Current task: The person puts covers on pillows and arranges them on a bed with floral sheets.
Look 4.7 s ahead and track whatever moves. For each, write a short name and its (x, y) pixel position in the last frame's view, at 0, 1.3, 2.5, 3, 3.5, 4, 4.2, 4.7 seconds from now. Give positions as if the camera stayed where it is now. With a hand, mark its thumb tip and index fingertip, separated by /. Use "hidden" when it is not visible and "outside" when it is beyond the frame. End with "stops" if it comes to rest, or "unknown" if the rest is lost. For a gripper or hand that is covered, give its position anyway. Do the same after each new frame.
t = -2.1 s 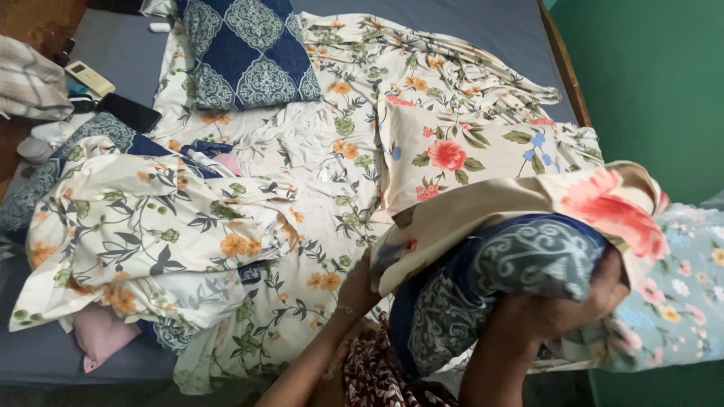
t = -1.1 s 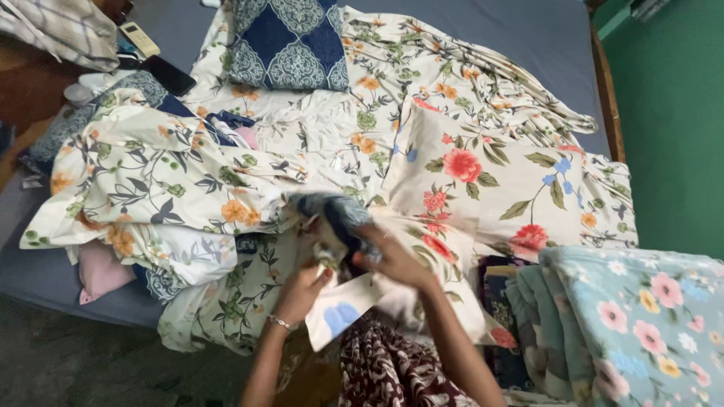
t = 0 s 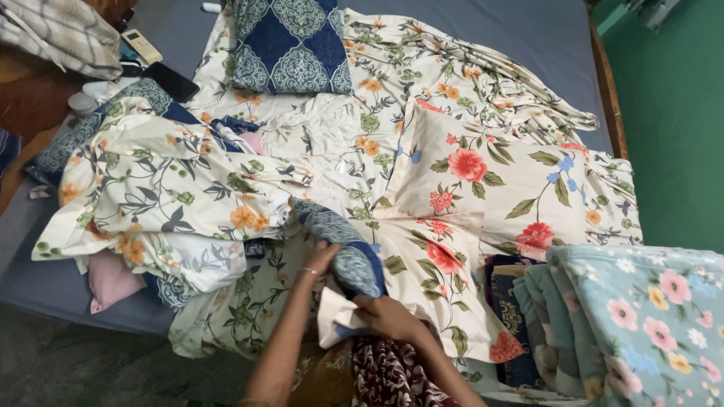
navy patterned pillow: (348, 256) (392, 261) (365, 251) (382, 241) (339, 234) (332, 205) (352, 272) (356, 284)
cream pillowcase with red flowers: (424, 283) (437, 272) (417, 279) (386, 289) (384, 279) (388, 278) (389, 283) (386, 284)
left hand: (343, 242)/(336, 252) (389, 314)/(387, 313) (412, 307)/(403, 303) (441, 338)/(438, 333) (350, 275)/(350, 275) (353, 261)/(353, 249) (341, 273)/(339, 276) (338, 278)/(337, 280)
right hand: (358, 314)/(353, 305) (446, 275)/(449, 257) (400, 315)/(390, 304) (360, 300)/(362, 287) (377, 284)/(371, 284) (301, 245)/(277, 205) (303, 210)/(325, 202) (309, 220)/(283, 214)

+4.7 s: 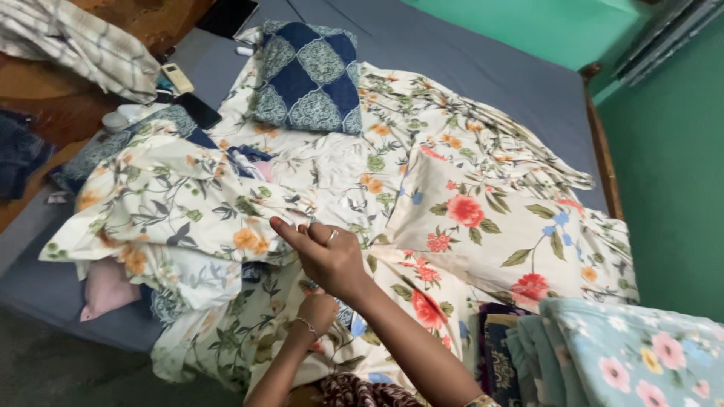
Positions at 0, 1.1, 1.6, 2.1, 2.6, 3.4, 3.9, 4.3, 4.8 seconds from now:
navy patterned pillow: (348, 319) (348, 274) (355, 261) (383, 292) (376, 321) hidden hidden (357, 289) (343, 276)
cream pillowcase with red flowers: (379, 322) (370, 329) (361, 327) (356, 327) (364, 317) (382, 317) (371, 291) (358, 290) (359, 284)
left hand: (331, 309)/(330, 312) (346, 310)/(345, 314) (369, 336)/(366, 337) (366, 329)/(358, 314) (329, 315)/(316, 307) (439, 338)/(439, 328) (398, 307)/(390, 293) (343, 301)/(348, 287) (322, 274)/(324, 262)
right hand: (303, 235)/(278, 223) (368, 262)/(354, 242) (351, 279)/(362, 250) (390, 266)/(389, 245) (404, 297)/(406, 273) (393, 320)/(393, 293) (415, 304)/(414, 274) (439, 304)/(426, 259) (363, 312)/(332, 266)

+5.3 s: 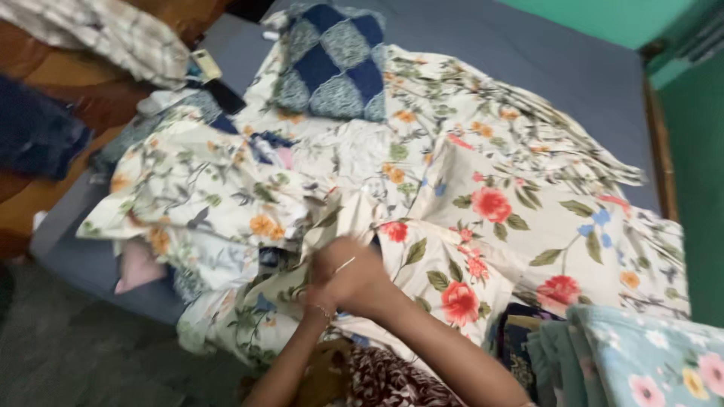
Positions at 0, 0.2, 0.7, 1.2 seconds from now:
navy patterned pillow: (350, 270) (351, 271) (370, 251) (392, 277)
cream pillowcase with red flowers: (390, 288) (376, 276) (377, 280) (370, 288)
left hand: (335, 282)/(332, 262) (316, 282)/(319, 265) (348, 291)/(351, 278) (349, 314)/(358, 299)
right hand: (325, 245)/(334, 244) (370, 211)/(392, 192) (398, 293)/(389, 277) (408, 285)/(419, 290)

